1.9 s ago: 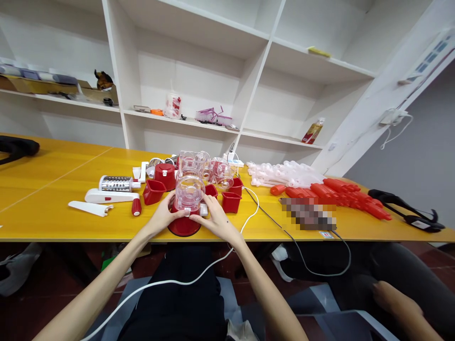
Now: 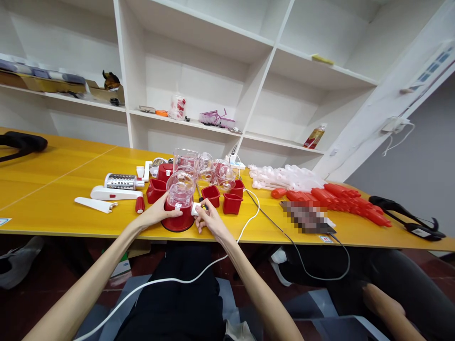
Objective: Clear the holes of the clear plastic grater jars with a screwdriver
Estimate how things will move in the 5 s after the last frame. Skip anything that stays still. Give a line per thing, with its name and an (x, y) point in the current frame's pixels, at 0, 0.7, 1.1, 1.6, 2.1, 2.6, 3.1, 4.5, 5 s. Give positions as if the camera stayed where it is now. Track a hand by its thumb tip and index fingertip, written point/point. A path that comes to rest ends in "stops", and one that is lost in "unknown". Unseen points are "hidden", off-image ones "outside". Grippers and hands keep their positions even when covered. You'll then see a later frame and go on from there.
right hand: (194, 205)/(191, 209) (191, 209)/(193, 207) (191, 210)/(195, 213) (191, 208)/(197, 210) (190, 213)/(194, 212) (191, 211)/(196, 210) (190, 215)/(195, 206) (192, 211)/(195, 210) (194, 208)/(194, 211)

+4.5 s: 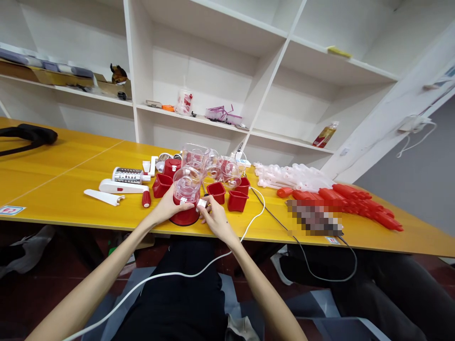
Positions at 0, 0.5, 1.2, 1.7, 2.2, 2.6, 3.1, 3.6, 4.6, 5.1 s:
clear plastic grater jar: (190, 174) (189, 175) (188, 177) (190, 176) (196, 176) (196, 176) (196, 175) (193, 176) (223, 182) (230, 187)
red grater base with white knob: (185, 210) (184, 211) (183, 213) (185, 211) (189, 212) (188, 212) (189, 212) (189, 212) (188, 202) (189, 187)
left hand: (195, 204)/(188, 181) (194, 204)/(189, 182) (193, 208)/(188, 182) (192, 206)/(184, 180) (195, 209)/(191, 183) (195, 211)/(191, 184) (196, 211)/(192, 186) (195, 211)/(190, 184) (193, 209)/(186, 183) (191, 190)/(188, 174)
right hand: (197, 206)/(200, 205) (200, 203)/(199, 207) (196, 213)/(200, 205) (203, 203)/(205, 196) (188, 180)/(210, 150) (188, 185)/(202, 156) (191, 186)/(199, 158) (199, 187)/(195, 152) (228, 183)/(223, 176) (235, 191)/(229, 183)

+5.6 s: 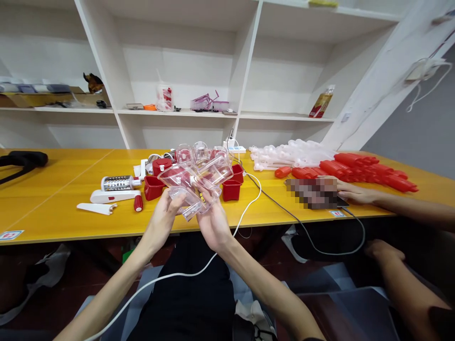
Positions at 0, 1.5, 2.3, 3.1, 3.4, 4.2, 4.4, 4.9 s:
clear plastic grater jar: (193, 184) (166, 194) (173, 196) stops
black and yellow screwdriver: hidden (207, 174) (187, 106) (166, 120) (159, 124) (145, 130) (144, 128) (136, 128)
left hand: (185, 192)/(188, 189) (171, 194)/(158, 175) (182, 204)/(170, 176) (184, 203)/(175, 178) stops
right hand: (203, 192)/(202, 180) (204, 170)/(213, 171) (198, 36)/(206, 61) (150, 47)/(176, 76) (133, 53)/(167, 82) (114, 74)/(138, 89) (116, 72)/(142, 73) (107, 60)/(125, 55)

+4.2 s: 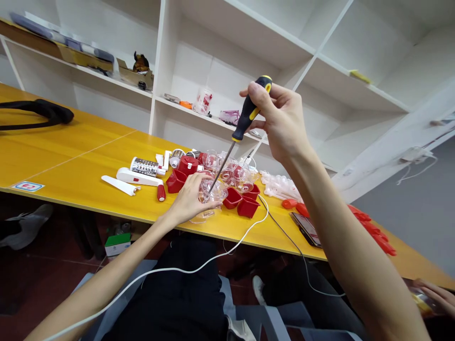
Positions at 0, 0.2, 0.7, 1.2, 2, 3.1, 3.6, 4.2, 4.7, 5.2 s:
black and yellow screwdriver: (238, 134) (239, 133) (235, 131) (239, 133) (238, 132) (241, 132) (240, 132) (242, 133) (242, 134) (258, 116)
right hand: (248, 83)/(247, 99) (257, 84)/(257, 87) (265, 75)/(254, 69) (275, 75)/(261, 73) (273, 67)/(262, 69) (260, 76)/(263, 74) (253, 82)/(263, 77) (249, 90)/(267, 78) (248, 94)/(265, 79) (273, 82)/(288, 55)

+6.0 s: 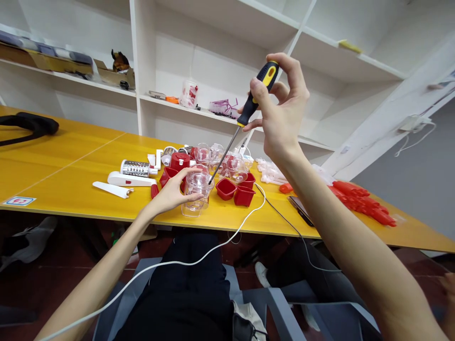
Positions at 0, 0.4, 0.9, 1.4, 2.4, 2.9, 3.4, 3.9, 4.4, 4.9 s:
black and yellow screwdriver: (243, 120) (238, 127) (231, 127) (236, 127) (232, 126) stops
right hand: (251, 84)/(269, 62) (242, 90)/(259, 68) (233, 82)/(243, 65) (245, 84)/(252, 68) (250, 68)/(252, 63) (247, 66)/(249, 65) (244, 69)/(251, 65) (243, 70)/(249, 63) (247, 72)/(251, 63) (243, 75)/(249, 63)

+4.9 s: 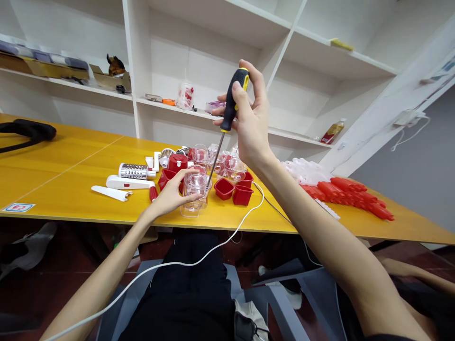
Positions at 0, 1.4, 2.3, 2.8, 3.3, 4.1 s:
black and yellow screwdriver: (226, 127) (226, 125) (226, 126) (225, 125) (230, 127) (237, 111)
right hand: (233, 77)/(240, 66) (225, 82)/(240, 66) (229, 84)/(242, 67) (224, 87)/(241, 65) (234, 85)/(251, 73) (250, 65)/(272, 45)

